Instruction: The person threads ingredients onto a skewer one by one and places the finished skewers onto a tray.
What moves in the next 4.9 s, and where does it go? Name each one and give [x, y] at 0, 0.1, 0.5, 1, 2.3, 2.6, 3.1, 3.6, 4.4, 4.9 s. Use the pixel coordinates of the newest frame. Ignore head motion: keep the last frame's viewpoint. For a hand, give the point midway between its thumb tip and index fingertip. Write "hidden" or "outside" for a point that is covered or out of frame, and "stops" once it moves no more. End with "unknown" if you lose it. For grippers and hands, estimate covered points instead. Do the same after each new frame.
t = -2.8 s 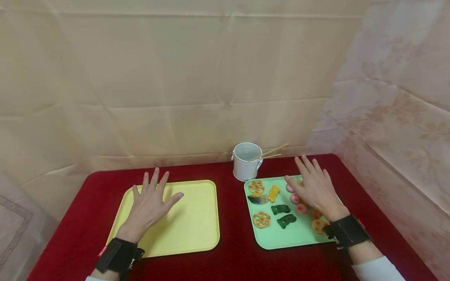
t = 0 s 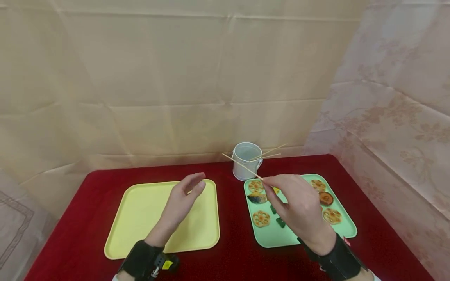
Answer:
wooden skewer: [246, 168] [235, 169] [219, 186] [212, 191] [201, 183] [204, 182] [205, 182] [203, 181] [213, 187] [220, 194]
lotus root slice: [255, 187] [255, 187] [255, 187] [255, 187] [254, 186] [254, 186] [253, 186] [255, 182] [249, 179] [250, 177]
left hand: [207, 179] [209, 183] [218, 186] [213, 187] [201, 194] [202, 195] [202, 195] [201, 194] [206, 202] [210, 208]
right hand: [264, 185] [260, 188] [244, 203] [237, 209] [258, 187] [257, 189] [257, 188] [259, 181] [252, 177] [254, 175]

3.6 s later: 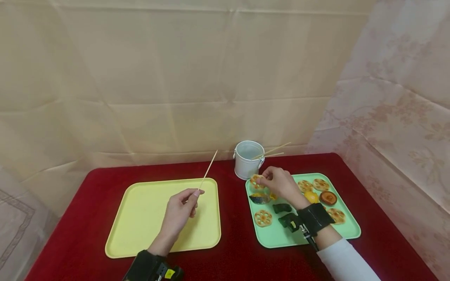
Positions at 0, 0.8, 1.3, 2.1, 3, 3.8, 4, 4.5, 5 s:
wooden skewer: [204, 180] [214, 187] [221, 194] [224, 198] [224, 198] [224, 199] [224, 199] [224, 199] [231, 196]
lotus root slice: [257, 182] [251, 179] [252, 177] [255, 174] [247, 178] [243, 181] [240, 184] [233, 190] [238, 188]
left hand: [202, 193] [207, 202] [212, 208] [212, 212] [212, 212] [213, 213] [214, 214] [215, 214] [224, 212]
right hand: [261, 181] [255, 176] [256, 174] [258, 172] [252, 176] [248, 178] [245, 182] [238, 187] [241, 184]

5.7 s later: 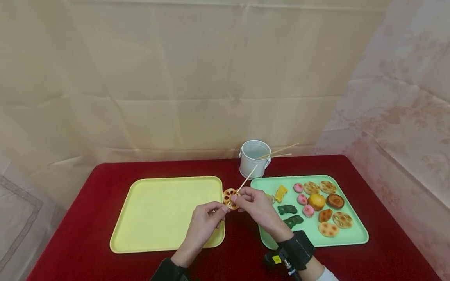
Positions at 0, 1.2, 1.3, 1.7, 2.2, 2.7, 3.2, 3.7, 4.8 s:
wooden skewer: [236, 193] [229, 196] [229, 196] [229, 196] [230, 196] [230, 196] [230, 197] [232, 201] [233, 201]
dark green and yellow food wedge: [270, 199] [270, 199] [263, 196] [262, 195] [263, 193] [262, 187] [260, 180] [264, 177] [267, 176]
left hand: [229, 211] [220, 208] [220, 208] [220, 208] [220, 209] [221, 209] [221, 210] [223, 213] [224, 214]
right hand: [234, 198] [264, 191] [265, 192] [264, 198] [262, 196] [260, 188] [262, 179] [266, 176] [268, 173]

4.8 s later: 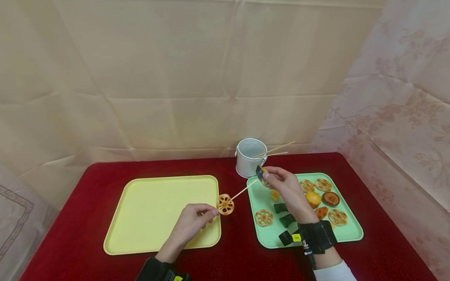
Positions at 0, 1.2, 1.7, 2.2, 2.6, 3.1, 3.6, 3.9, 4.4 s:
wooden skewer: [229, 201] [232, 199] [233, 199] [234, 199] [233, 199] [229, 199] [219, 194] [218, 193] [215, 192]
lotus root slice: [225, 205] [227, 202] [229, 202] [227, 204] [227, 203] [223, 203] [213, 199] [212, 198] [210, 198]
dark green and yellow food wedge: [262, 176] [245, 186] [240, 190] [238, 193] [238, 192] [235, 193] [225, 189] [223, 187] [221, 187]
left hand: [219, 213] [219, 212] [219, 213] [222, 213] [221, 212] [217, 213] [207, 210] stops
right hand: [264, 172] [249, 185] [246, 189] [242, 192] [244, 189] [251, 189] [259, 206] [262, 214] [263, 218]

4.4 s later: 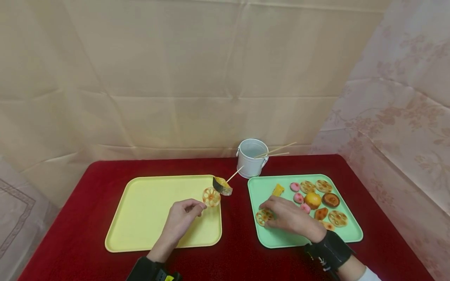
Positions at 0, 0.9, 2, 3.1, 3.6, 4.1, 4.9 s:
wooden skewer: [217, 191] [216, 192] [220, 199] [222, 201] stops
lotus root slice: [211, 197] [210, 199] [213, 205] stops
dark green and yellow food wedge: [222, 186] [222, 187] [225, 195] [227, 198] stops
lotus root slice: [264, 216] [263, 188] [257, 178] [257, 176] [255, 176] [247, 181] [239, 190]
left hand: [206, 208] [204, 209] [206, 215] stops
right hand: [263, 218] [262, 188] [261, 173] [263, 172] [260, 172] [253, 178] [246, 184]

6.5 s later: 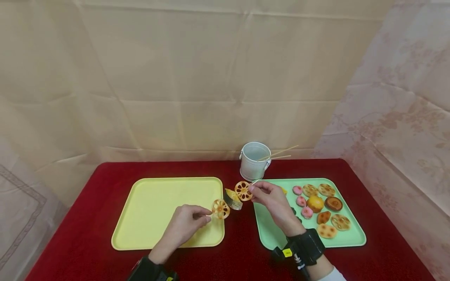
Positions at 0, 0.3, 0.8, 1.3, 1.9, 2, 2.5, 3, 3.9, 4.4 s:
wooden skewer: [229, 202] [227, 202] [215, 198] [184, 193] [150, 202] [147, 204] [137, 206] [137, 207] [148, 177] [148, 177]
lotus root slice: [220, 209] [218, 209] [208, 205] [180, 200] [148, 207] [145, 209] [136, 209] stops
dark green and yellow food wedge: [233, 199] [230, 199] [219, 194] [188, 186] [154, 191] [150, 194] [140, 196] stops
lotus root slice: [244, 191] [242, 192] [230, 184] [195, 173] [159, 180] [156, 183] [145, 186] stops
left hand: [212, 217] [209, 218] [198, 216] [175, 214] [144, 222] [140, 222] [132, 224] [134, 224] [159, 187] [186, 184]
right hand: [250, 187] [249, 189] [250, 187] [253, 191] [251, 192] [250, 192] [249, 193] [249, 193] [260, 187] [263, 169]

